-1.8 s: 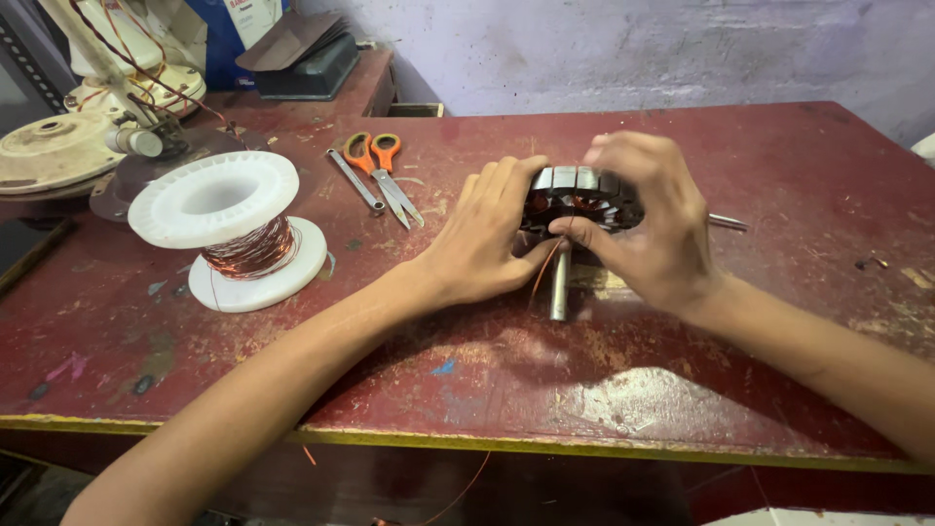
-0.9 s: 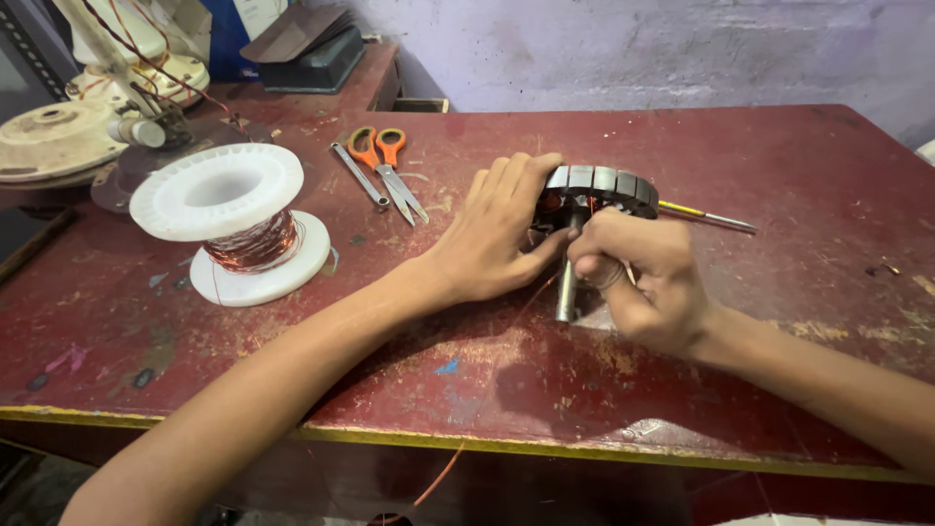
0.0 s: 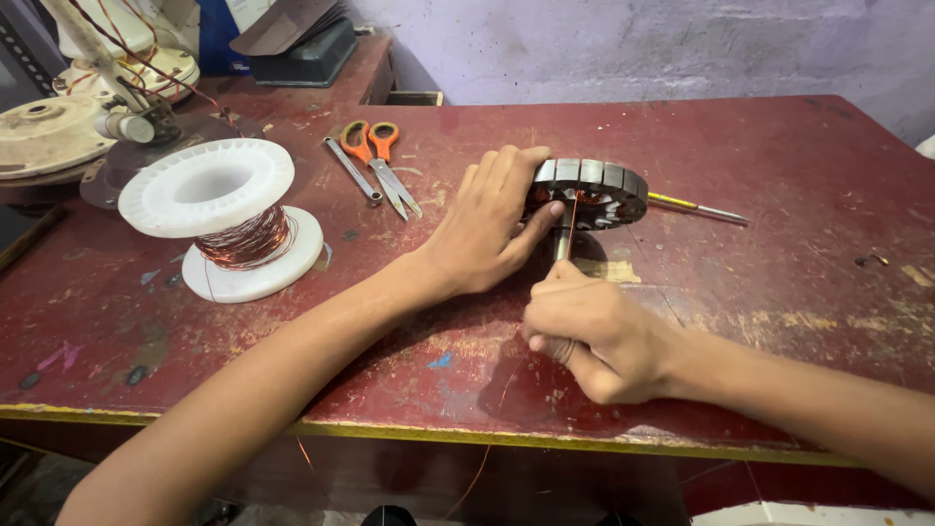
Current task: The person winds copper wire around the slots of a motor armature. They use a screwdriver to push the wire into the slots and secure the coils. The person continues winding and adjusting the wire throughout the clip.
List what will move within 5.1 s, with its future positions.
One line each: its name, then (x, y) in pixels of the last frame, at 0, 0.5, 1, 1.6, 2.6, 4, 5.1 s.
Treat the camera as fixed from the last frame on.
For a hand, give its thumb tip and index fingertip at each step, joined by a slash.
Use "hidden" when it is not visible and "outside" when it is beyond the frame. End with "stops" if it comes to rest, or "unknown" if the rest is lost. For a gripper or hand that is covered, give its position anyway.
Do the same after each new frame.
strand of copper wire: (573, 226) (577, 294) (573, 324) (534, 291) (526, 323) (534, 287) (530, 306)
left hand: (558, 209)/(549, 150) (552, 204)/(543, 152) (540, 188)/(551, 152) (536, 189)/(552, 151) (542, 196)/(566, 141) (537, 190)/(544, 151) (537, 194)/(542, 153)
right hand: (547, 343)/(544, 348) (583, 214)/(588, 245) (562, 240)/(576, 283) (523, 345)/(553, 359) (540, 270)/(545, 265) (516, 384)/(510, 368) (563, 244)/(556, 248)

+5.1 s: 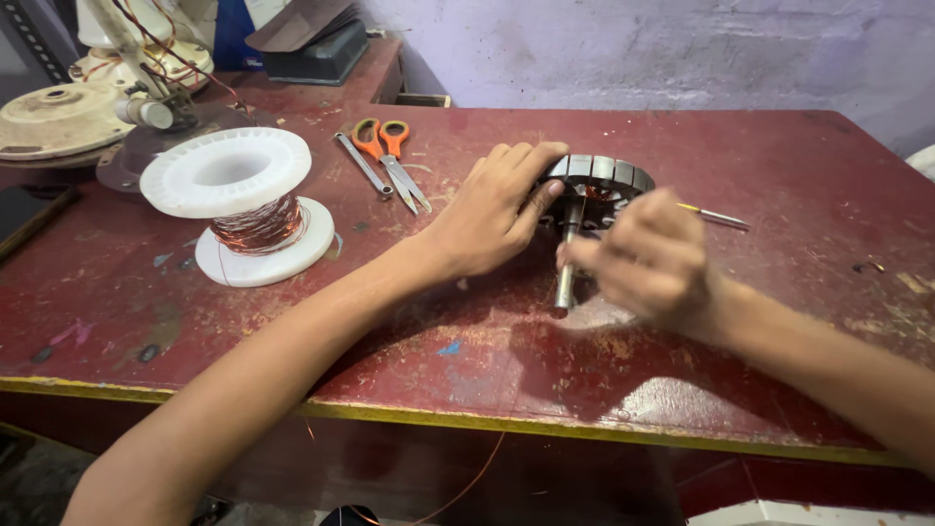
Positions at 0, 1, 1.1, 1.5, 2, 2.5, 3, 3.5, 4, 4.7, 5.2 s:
motor armature with steel shaft: (592, 190) (586, 184) (582, 187) (585, 185) (581, 187) (583, 184) (584, 183) (589, 184) (595, 166) (594, 160) (599, 158)
strand of copper wire: (544, 300) (553, 293) (556, 290) (581, 240) (581, 229) (588, 231) (589, 228) (588, 230) (598, 218) (566, 284) (562, 289)
left hand: (556, 189)/(562, 150) (556, 196)/(551, 152) (554, 193)/(552, 153) (554, 193)/(553, 151) (554, 200)/(553, 153) (555, 202)/(557, 155) (558, 203)/(560, 151) (560, 204)/(562, 146) (564, 190)/(572, 132) (565, 187)/(576, 126) (564, 187)/(575, 125)
right hand: (578, 239)/(572, 243) (581, 227)/(613, 139) (576, 227)/(603, 151) (583, 208)/(604, 157) (581, 198)/(603, 161) (578, 200)/(599, 157) (580, 192)/(605, 156) (585, 196)/(610, 160) (585, 181)/(614, 147) (594, 173)/(618, 133) (599, 169)/(620, 124)

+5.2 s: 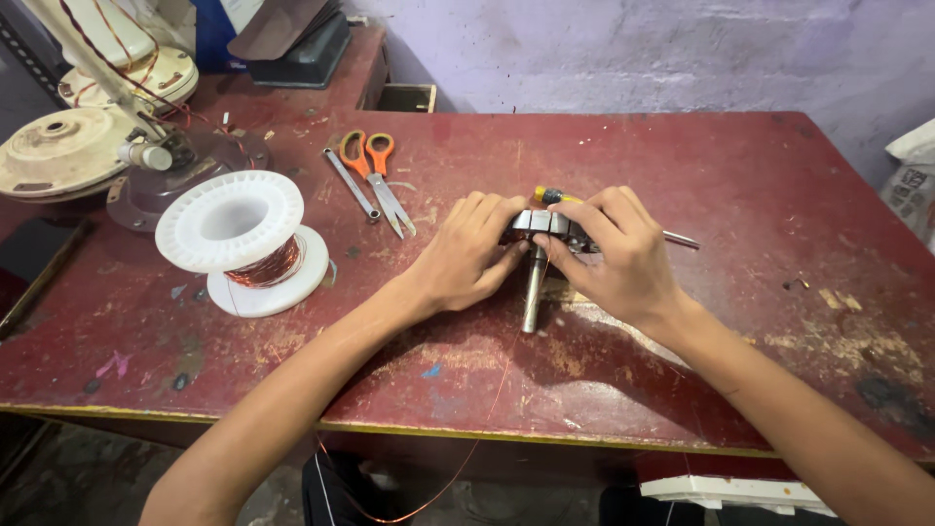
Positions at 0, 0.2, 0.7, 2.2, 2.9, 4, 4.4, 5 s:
strand of copper wire: (514, 343) (514, 346) (508, 358) (507, 359) (507, 352) (607, 277) (600, 268) (619, 268)
right hand: (544, 240)/(559, 208) (545, 243)/(559, 212) (544, 245)/(558, 208) (546, 245)/(551, 209) (542, 244)/(556, 208) (589, 196)/(569, 208) (620, 193)/(599, 209) (631, 194)/(617, 196)

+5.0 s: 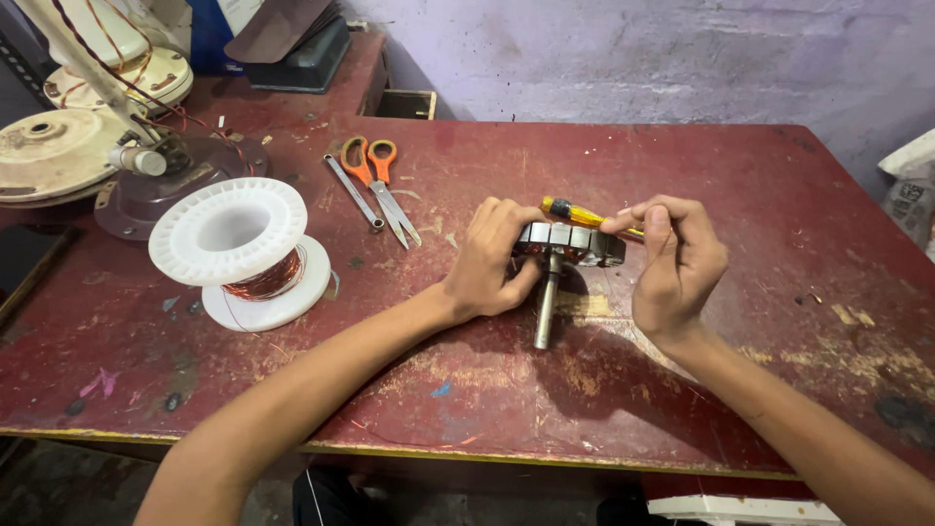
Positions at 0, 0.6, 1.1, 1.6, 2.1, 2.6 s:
motor armature with steel shaft: (564, 245) (566, 248) (569, 250) (565, 247) (579, 255) (639, 277)
strand of copper wire: (643, 285) (643, 310) (655, 288) (589, 431) (552, 398) (548, 421)
left hand: (529, 262)/(539, 220) (533, 262)/(544, 221) (535, 261)/(544, 219) (532, 261)/(544, 221) (531, 279)/(545, 213) (612, 302)/(666, 257)
right hand: (658, 210)/(641, 211) (668, 244)/(640, 245) (681, 232)/(653, 230) (639, 285)/(610, 304) (541, 342)/(565, 365) (552, 392)/(571, 380)

